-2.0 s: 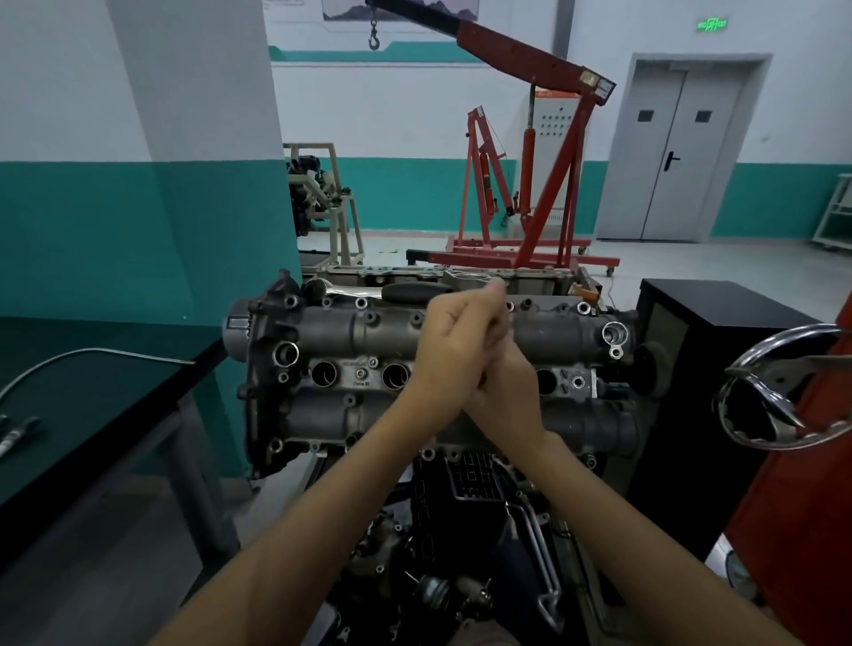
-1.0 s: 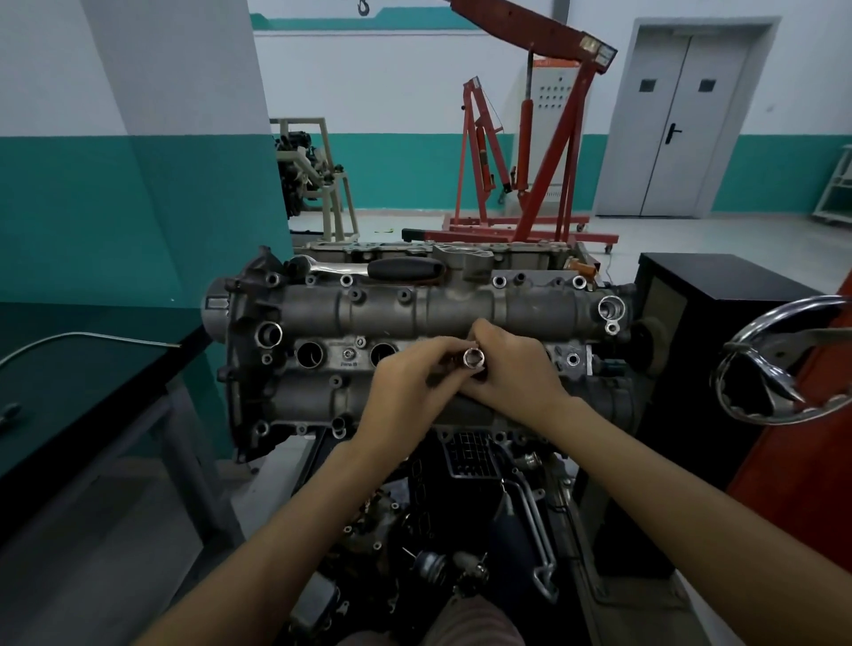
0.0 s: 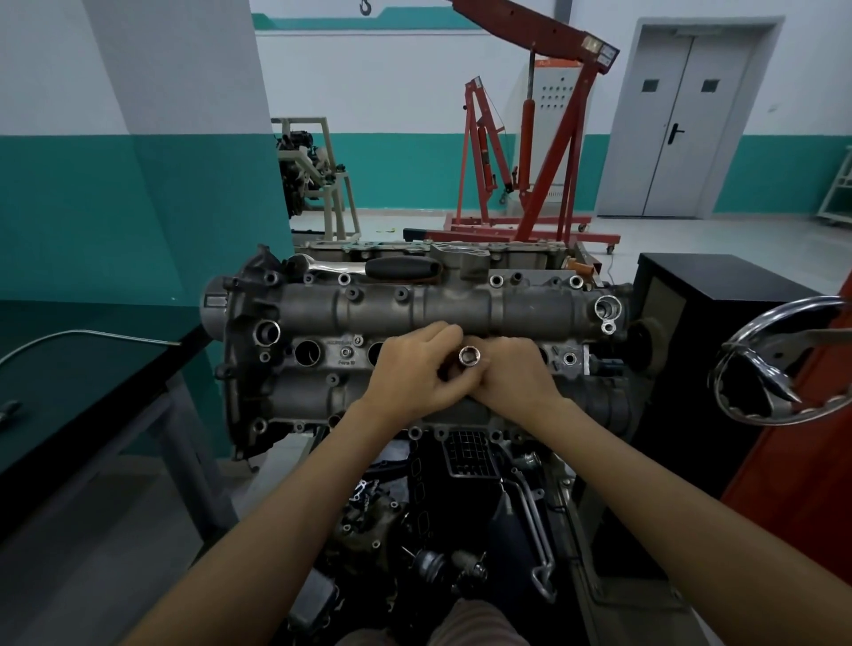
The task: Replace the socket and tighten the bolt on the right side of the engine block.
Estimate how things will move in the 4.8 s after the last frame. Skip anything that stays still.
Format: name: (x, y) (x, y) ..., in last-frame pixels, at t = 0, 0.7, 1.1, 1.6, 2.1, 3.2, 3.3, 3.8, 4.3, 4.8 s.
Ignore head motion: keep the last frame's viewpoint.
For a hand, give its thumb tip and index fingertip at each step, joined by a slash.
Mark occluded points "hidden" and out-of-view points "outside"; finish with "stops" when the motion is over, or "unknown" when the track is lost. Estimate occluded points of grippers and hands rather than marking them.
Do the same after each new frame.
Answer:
chrome socket extension bar: (469, 356) (464, 366) (460, 364) (455, 362) (461, 344) (463, 339) (460, 338) (460, 337) stops

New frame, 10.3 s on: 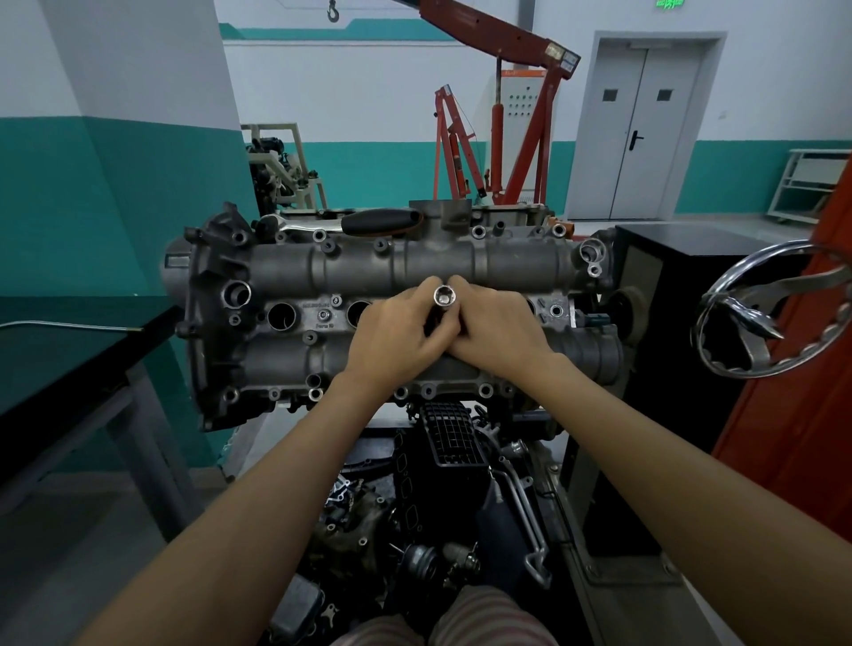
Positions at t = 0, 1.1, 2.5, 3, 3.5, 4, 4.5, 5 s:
right hand: (433, 318)/(455, 309) (434, 315)/(452, 305) (430, 315)/(447, 312) (432, 313)/(448, 309) (429, 318)/(452, 312) (437, 315)/(450, 309) (436, 311)/(445, 309) (431, 312)/(438, 301)

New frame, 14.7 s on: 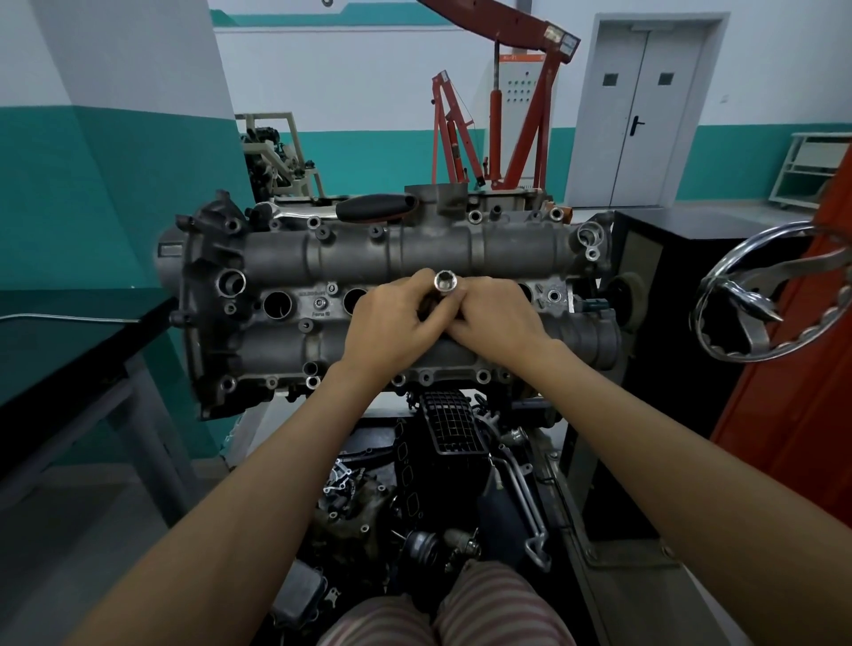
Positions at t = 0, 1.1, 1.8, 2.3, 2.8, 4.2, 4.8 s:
chrome socket extension bar: (446, 281) (441, 270) (435, 277) (433, 275) (430, 269) (442, 272) (439, 276)

